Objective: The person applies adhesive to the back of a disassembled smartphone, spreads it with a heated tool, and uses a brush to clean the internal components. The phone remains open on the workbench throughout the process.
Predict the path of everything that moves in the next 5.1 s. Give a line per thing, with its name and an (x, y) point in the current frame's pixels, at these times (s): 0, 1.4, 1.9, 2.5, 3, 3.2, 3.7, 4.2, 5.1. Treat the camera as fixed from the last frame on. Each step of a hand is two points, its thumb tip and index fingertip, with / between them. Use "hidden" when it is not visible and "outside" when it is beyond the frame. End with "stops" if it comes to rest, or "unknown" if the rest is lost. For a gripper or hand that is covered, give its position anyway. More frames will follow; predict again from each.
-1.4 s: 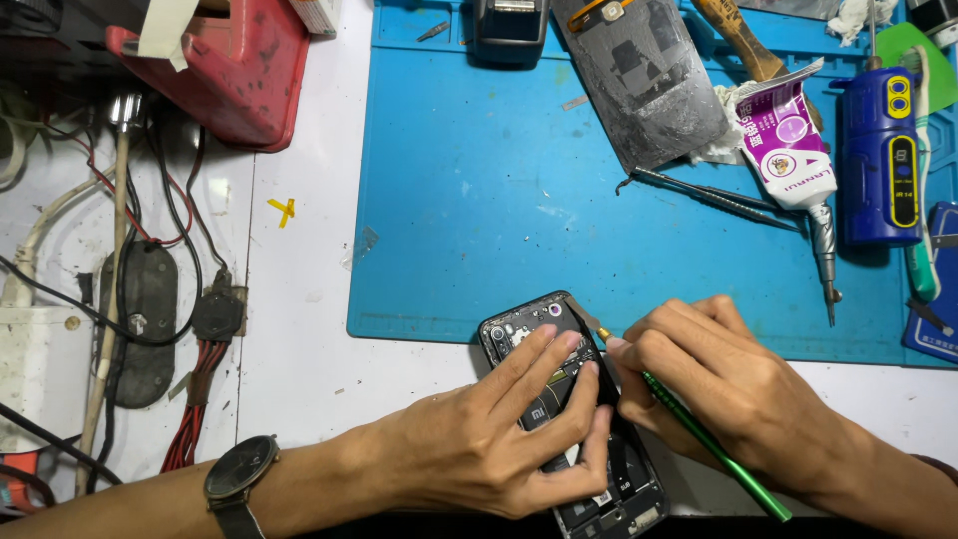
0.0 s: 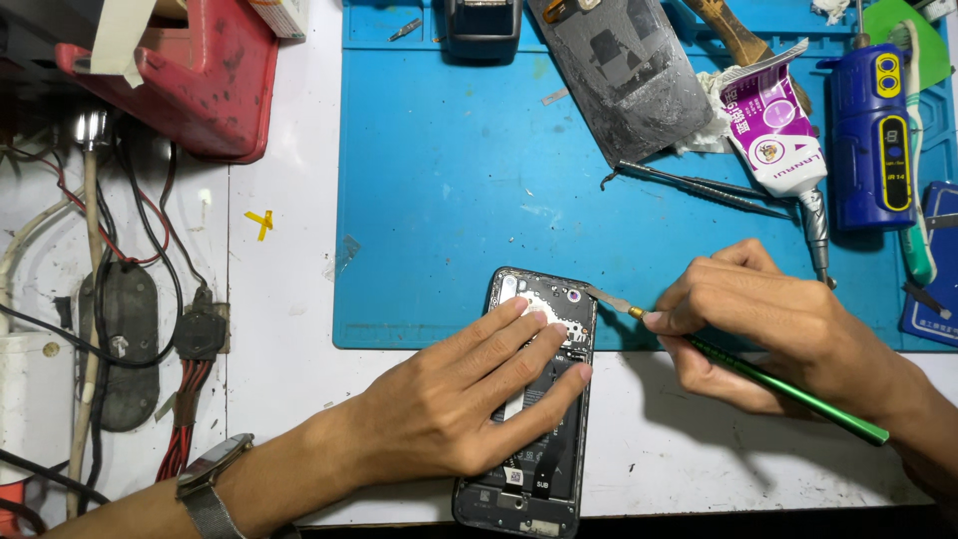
green-handled blade tool: (741, 368) (727, 355) (715, 351) (700, 347) (672, 341) (690, 343) (695, 343) (688, 346) (720, 345)
right hand: (668, 334)/(665, 341) (657, 322)/(650, 334) (659, 325)/(643, 335) (644, 320)/(639, 331) (608, 333)/(602, 322) (631, 317)/(631, 330) (646, 318)/(629, 325) (638, 322)/(624, 329) (647, 317)/(651, 325)

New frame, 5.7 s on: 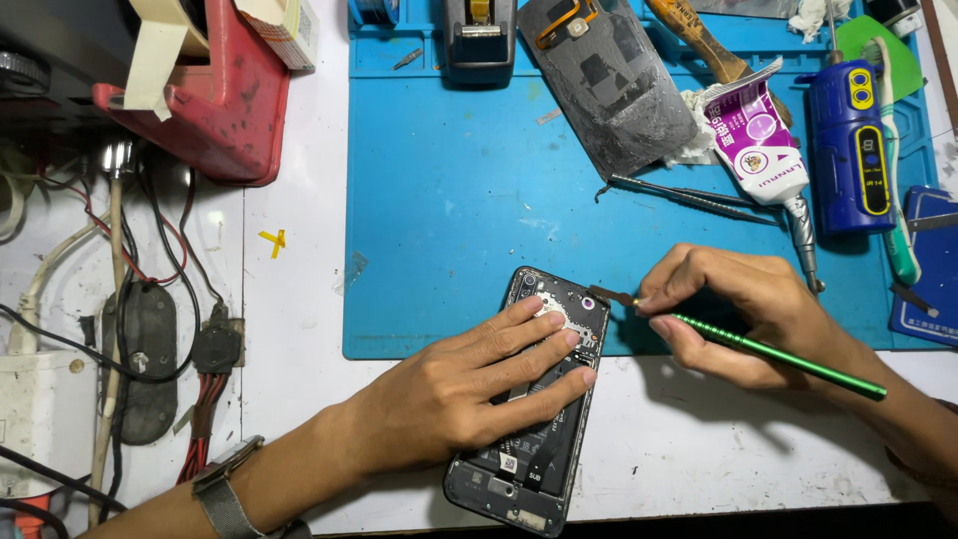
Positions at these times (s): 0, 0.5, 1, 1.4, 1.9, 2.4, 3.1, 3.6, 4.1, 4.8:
green-handled blade tool: (741, 343) (733, 346) (713, 340) (719, 367) (720, 376) (727, 372) (690, 355) (685, 350) (707, 359) (685, 352)
right hand: (658, 323)/(660, 314) (652, 332)/(664, 320) (637, 332)/(645, 319) (639, 349)/(654, 335) (645, 347)/(660, 345) (660, 339)/(664, 341) (627, 343)/(624, 325) (615, 330)/(618, 324) (619, 335)/(644, 340) (600, 331)/(617, 326)

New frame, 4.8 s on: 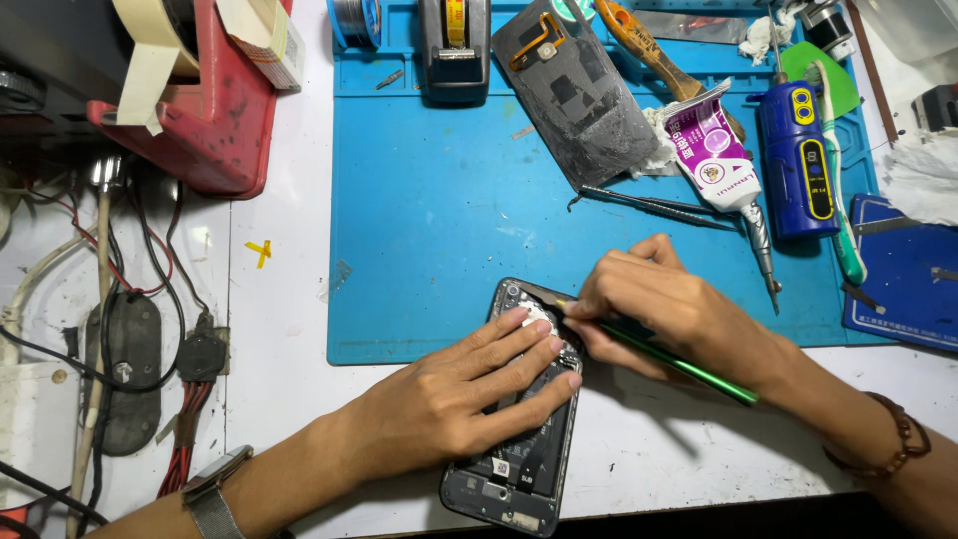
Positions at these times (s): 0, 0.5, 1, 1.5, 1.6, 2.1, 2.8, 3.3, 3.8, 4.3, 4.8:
opened black smartphone: (518, 407) (522, 414) (528, 417) (547, 433) (541, 426) (539, 416) (521, 388) stops
green-handled blade tool: (651, 349) (649, 344) (718, 297) (733, 276) (720, 285) (679, 314) (696, 366) (682, 371) (689, 370) (684, 377) (676, 370)
left hand: (526, 395)/(569, 381) (531, 406)/(574, 399) (539, 428)/(581, 406) (560, 466)/(591, 454) (550, 463)/(592, 443) (558, 435)/(596, 410) (533, 389)/(567, 363) stops
right hand: (573, 331)/(589, 326) (573, 331)/(589, 326) (652, 264)/(622, 239) (645, 253)/(625, 254) (648, 291)/(605, 274) (585, 333)/(576, 308) (636, 332)/(638, 297) (615, 340)/(624, 328) (620, 342)/(626, 329) (620, 346)/(629, 339) (611, 343)/(623, 337)

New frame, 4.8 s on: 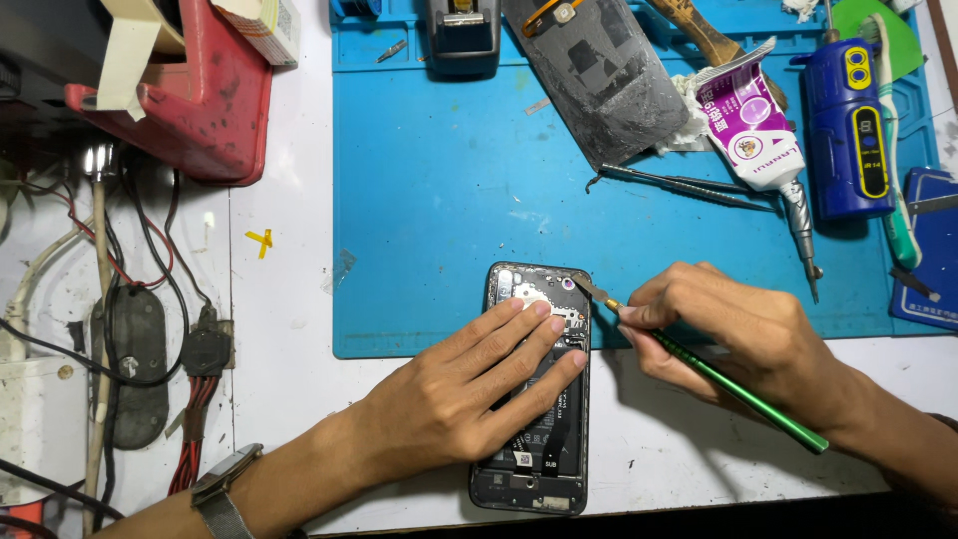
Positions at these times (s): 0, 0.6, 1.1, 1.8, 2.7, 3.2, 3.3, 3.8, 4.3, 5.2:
opened black smartphone: (533, 389) (533, 389) (532, 391) (560, 412) (555, 409) (554, 408) (554, 407) (553, 407) (558, 411) (561, 415)
green-handled blade tool: (704, 368) (700, 363) (704, 367) (685, 412) (675, 427) (693, 421) (695, 424) (690, 428) (678, 418) (664, 376)
left hand: (541, 385)/(577, 361) (538, 387)/(579, 360) (538, 387)/(576, 362) (541, 418)/(577, 385) (549, 394)/(553, 373) (543, 406)/(561, 371) (540, 408)/(561, 372) (538, 409)/(563, 370) (546, 399)/(567, 369) (549, 398)/(562, 375)
right hand: (631, 338)/(645, 332) (630, 337)/(644, 332) (635, 340)/(640, 331) (617, 358)/(638, 356) (600, 370)/(620, 376) (616, 371)/(621, 359) (617, 376)/(627, 367) (608, 378)/(624, 373) (599, 375)/(621, 369) (589, 337)/(590, 332)

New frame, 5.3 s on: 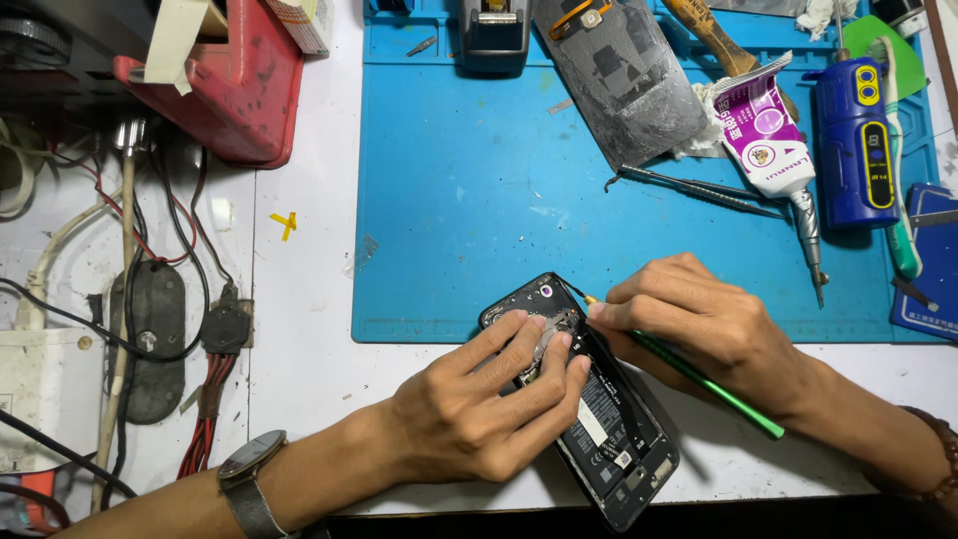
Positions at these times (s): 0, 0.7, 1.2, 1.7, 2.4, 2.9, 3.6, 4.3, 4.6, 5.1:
opened black smartphone: (579, 401) (556, 347) (600, 335) (638, 243) (530, 253) (528, 254) (532, 259) (529, 246) (534, 251) (547, 261)
green-handled blade tool: (674, 361) (666, 282) (693, 308) stops
white and green toothbrush: (898, 159) (898, 159) (898, 159) (898, 159) outside (728, 199) (756, 151) (714, 204) (716, 189) (727, 181)
left hand: (566, 388)/(582, 365) (545, 342)/(589, 326) (583, 344)/(633, 307) (682, 174)/(675, 171) (498, 131)/(608, 216) (497, 125)/(610, 212) (505, 128)/(613, 231) (495, 139)/(597, 227) (506, 133)/(608, 225) (524, 142)/(623, 243)
right hand: (603, 335)/(602, 327) (701, 263)/(629, 250) (644, 360)/(615, 315) (692, 342)/(640, 243) (957, 128)/outside (730, 230)/(683, 196) (767, 194)/(725, 161) (708, 226)/(669, 209) (718, 212)/(679, 190) (729, 210)/(695, 175)

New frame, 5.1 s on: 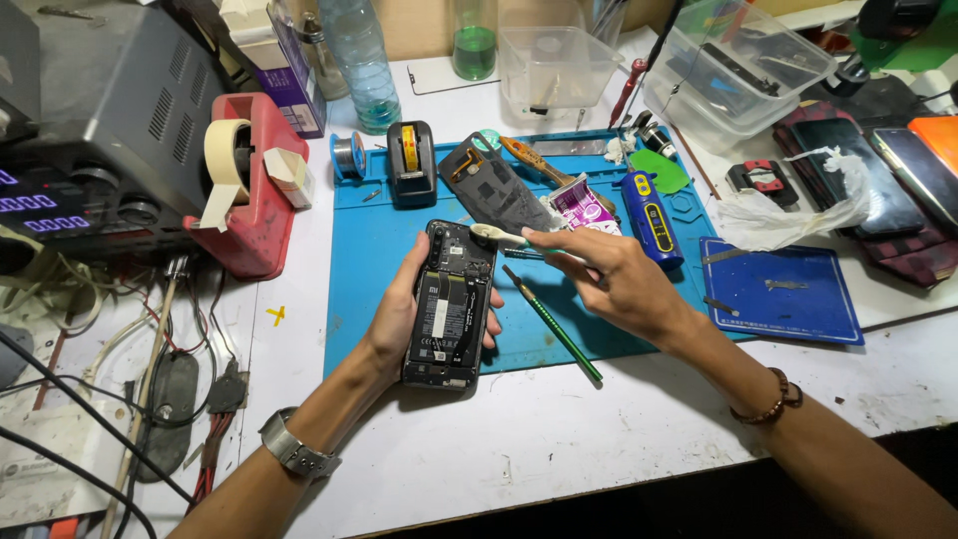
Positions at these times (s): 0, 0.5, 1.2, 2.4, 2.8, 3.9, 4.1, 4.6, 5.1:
opened black smartphone: (451, 307) (454, 312) (453, 311) (585, 292) (570, 295) (455, 302) (444, 297) (438, 335) (449, 325)
green-handled blade tool: (554, 325) (554, 325) (554, 325) (554, 325) (554, 325) (554, 325) (554, 325) (565, 326) (594, 254)
white and green toothbrush: (548, 246) (552, 253) (545, 251) (722, 212) (710, 208) (675, 165) (668, 187) (661, 206) (661, 206)
left hand: (423, 237)/(498, 291) (426, 241)/(501, 290) (421, 232)/(500, 283) (615, 281)/(617, 259) (590, 284)/(595, 261) (468, 273)/(488, 282) (453, 268)/(461, 255) (463, 318)/(464, 271) (493, 348)/(457, 276)
right hand: (554, 261)/(526, 244) (560, 262)/(533, 242) (557, 272)/(530, 236) (709, 213)/(712, 211) (697, 210)/(703, 212) (682, 181)/(674, 145) (653, 192)/(666, 147) (556, 327)/(552, 312) (575, 271)/(570, 267)

